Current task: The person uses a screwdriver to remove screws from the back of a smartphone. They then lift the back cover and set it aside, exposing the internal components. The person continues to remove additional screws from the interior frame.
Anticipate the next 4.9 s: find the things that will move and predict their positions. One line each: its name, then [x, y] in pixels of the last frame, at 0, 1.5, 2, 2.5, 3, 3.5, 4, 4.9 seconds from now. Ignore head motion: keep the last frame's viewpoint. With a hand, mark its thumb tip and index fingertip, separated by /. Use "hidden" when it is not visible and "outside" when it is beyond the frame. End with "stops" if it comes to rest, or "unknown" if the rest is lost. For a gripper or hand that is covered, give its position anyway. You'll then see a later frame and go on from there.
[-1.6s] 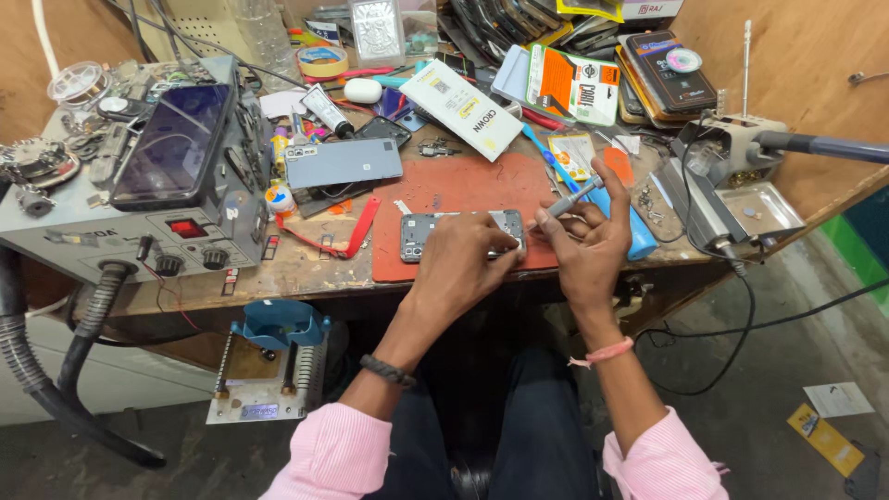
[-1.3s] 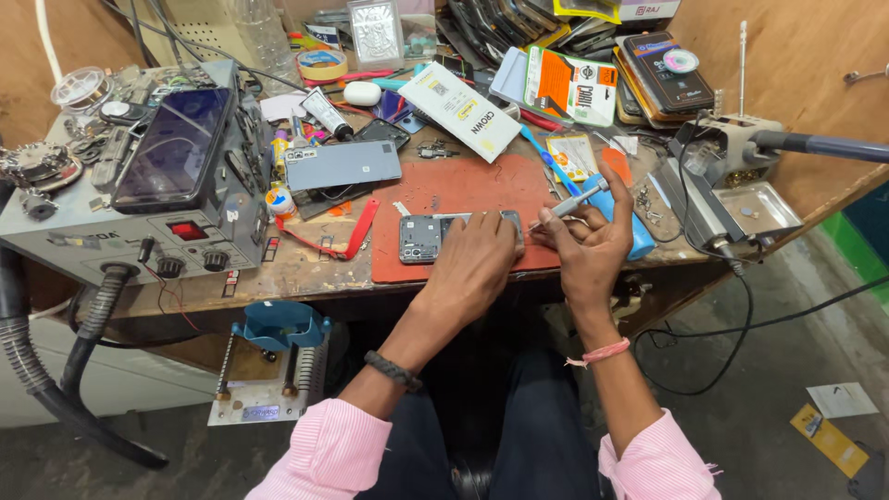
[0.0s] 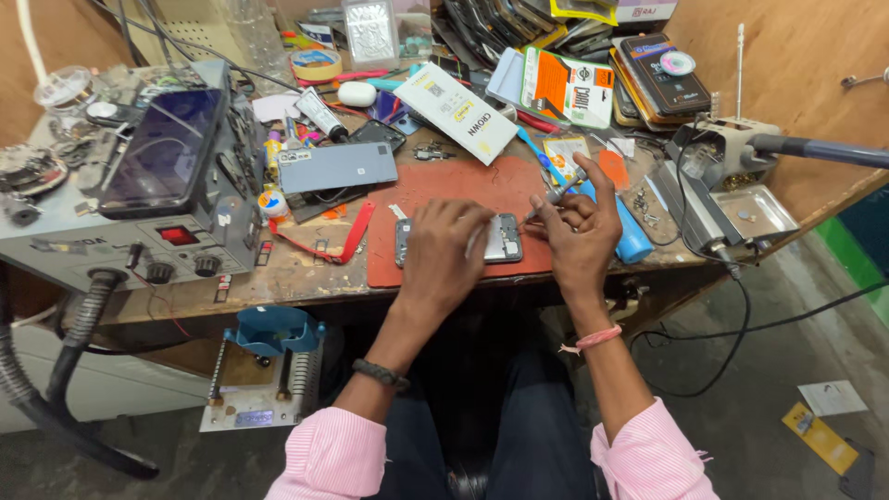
gray precision screwdriver: [556, 197] [534, 192] [535, 194] [535, 194] [540, 191] [573, 189] [567, 197] [539, 198]
left hand: [483, 226]/[487, 215] [499, 244]/[503, 229] [498, 244]/[502, 229] [498, 245]/[502, 229] [500, 242]/[500, 226] [488, 220]/[486, 212] [471, 219]/[476, 207] [487, 236]/[491, 222]
right hand: [535, 201]/[578, 155] [532, 199]/[543, 149] [538, 208]/[547, 154] [540, 211]/[549, 152] [525, 209]/[551, 153] [556, 198]/[609, 154] [537, 212]/[584, 162] [527, 220]/[540, 165]

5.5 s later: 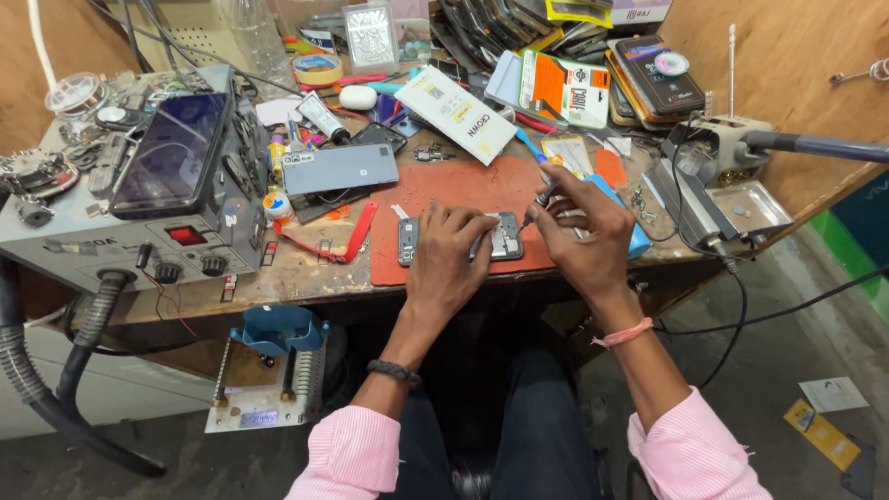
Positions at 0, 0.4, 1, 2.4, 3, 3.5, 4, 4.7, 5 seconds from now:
gray precision screwdriver: [543, 197] [533, 202] [526, 205] [536, 204] [538, 197] [567, 187] [563, 169] [547, 176] [543, 177]
left hand: [488, 239]/[493, 225] [487, 240]/[492, 224] [488, 238]/[492, 224] [491, 238]/[493, 226] [488, 238]/[494, 224] [495, 235]/[497, 222] [428, 196]/[421, 193] [469, 225]/[467, 218] [469, 227]/[467, 220]
right hand: [532, 211]/[547, 164] [528, 217]/[525, 169] [525, 221]/[522, 167] [549, 222]/[542, 166] [532, 217]/[540, 169] [546, 200]/[593, 148] [542, 176]/[588, 131] [524, 189]/[561, 141] [515, 192]/[549, 147]

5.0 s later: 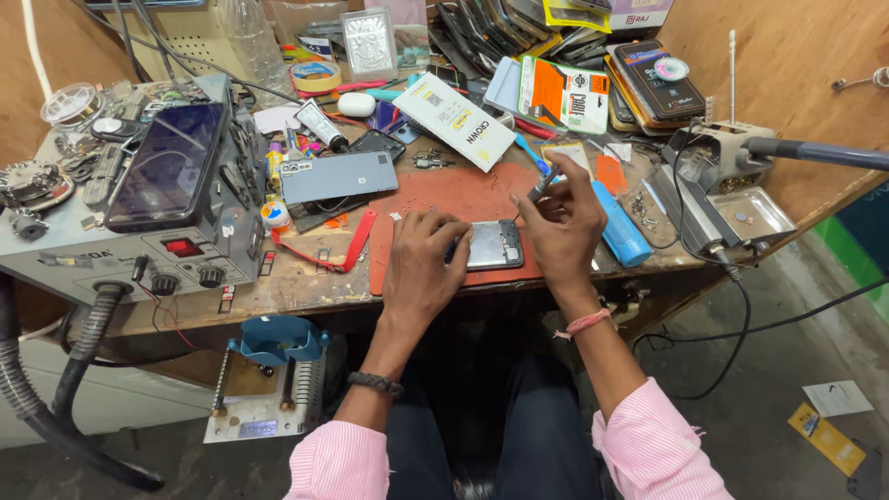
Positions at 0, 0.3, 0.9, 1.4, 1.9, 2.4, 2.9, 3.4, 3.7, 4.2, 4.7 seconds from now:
gray precision screwdriver: [542, 185] [522, 186] [526, 189] [526, 185] [530, 184] [532, 184] [529, 190] [522, 190] [554, 176] [545, 189] [544, 189]
right hand: [514, 200]/[548, 155] [501, 204]/[512, 154] [522, 195]/[529, 147] [523, 193]/[530, 147] [522, 192]/[532, 145] [518, 194]/[533, 149] [540, 199]/[536, 148] [543, 203]/[524, 152] [540, 184]/[580, 130] [529, 201]/[560, 146] [524, 202]/[555, 151]

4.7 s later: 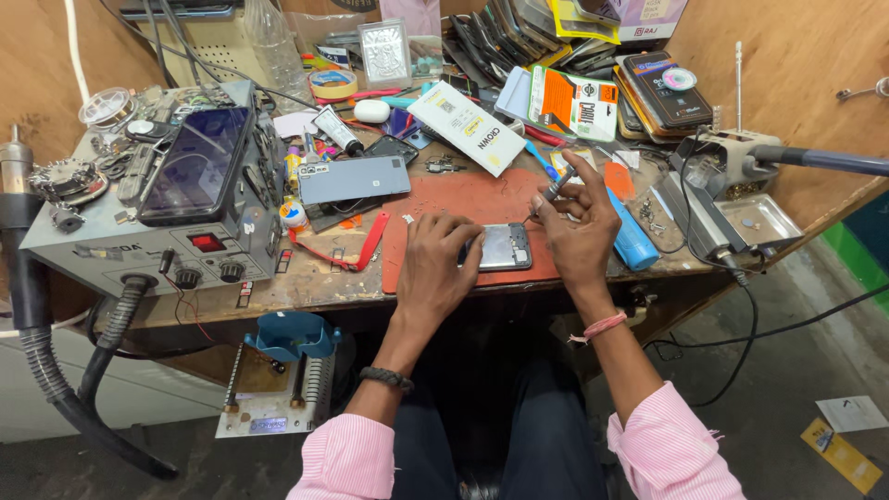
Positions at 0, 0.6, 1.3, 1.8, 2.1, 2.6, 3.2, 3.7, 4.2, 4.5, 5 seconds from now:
gray precision screwdriver: [554, 189] [532, 186] [534, 194] [547, 182] [545, 189] [561, 190] [522, 198] [535, 193] stops
left hand: [480, 238]/[478, 232] [477, 238]/[475, 233] [479, 239]/[477, 233] [478, 237]/[476, 230] [487, 240]/[483, 227] [445, 210]/[434, 210] [478, 229]/[474, 222] stops
right hand: [535, 201]/[566, 151] [525, 204]/[530, 159] [557, 197]/[537, 150] [534, 194]/[562, 138] [527, 199]/[568, 140] [537, 204]/[582, 152] [503, 212]/[514, 173] [515, 199]/[533, 162] [524, 198]/[527, 154] [525, 200]/[534, 157] [523, 209]/[537, 159]

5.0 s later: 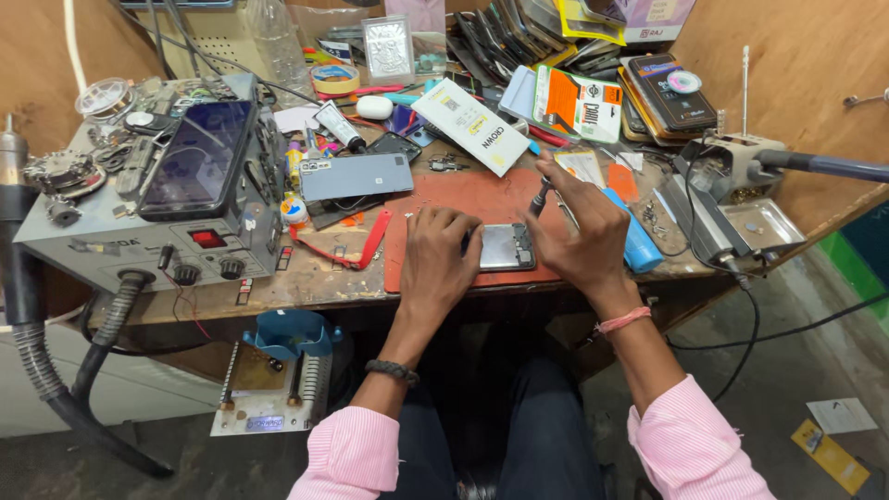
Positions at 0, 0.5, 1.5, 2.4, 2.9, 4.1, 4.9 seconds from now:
left hand: [480, 231]/[476, 225] [479, 230]/[476, 225] [481, 230]/[477, 224] [480, 230]/[477, 225] [480, 229]/[476, 224] [494, 237]/[487, 230] [405, 241]/[401, 231]
right hand: [528, 212]/[545, 162] [547, 217]/[545, 159] [541, 203]/[553, 156] [544, 203]/[557, 160] [540, 210]/[552, 162] [511, 205]/[548, 148] [485, 283]/[493, 220]

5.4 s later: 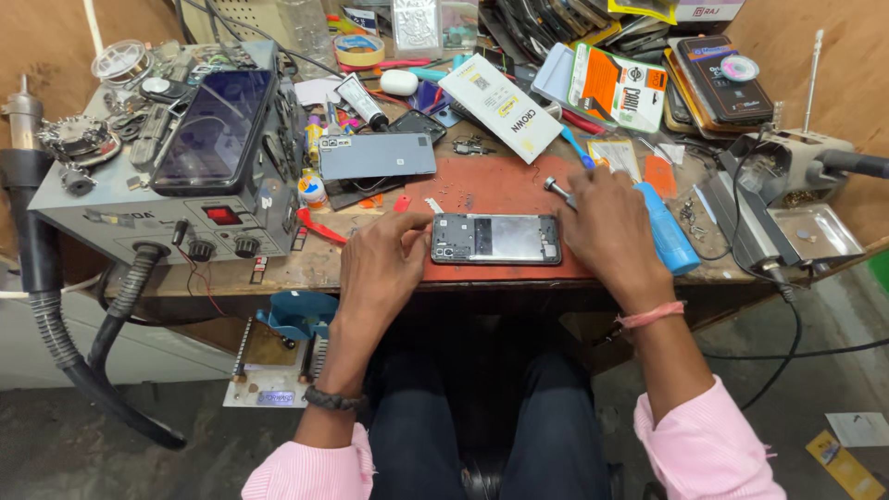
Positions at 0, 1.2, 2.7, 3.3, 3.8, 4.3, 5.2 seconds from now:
smartphone with its back cover off: [496, 239] [521, 215] [505, 185] [498, 191] [497, 189] [499, 188] [508, 196]
left hand: [426, 235]/[425, 220] [483, 223]/[480, 192] [454, 183]/[486, 192] [451, 181]/[476, 214] [453, 175]/[472, 206] [460, 176]/[483, 198] [463, 188]/[478, 211]
right hand: [562, 211]/[577, 191] [493, 252]/[543, 214] [477, 216]/[498, 135] [476, 225]/[489, 144] [477, 220]/[491, 146] [478, 222]/[494, 145] [491, 238]/[498, 140]

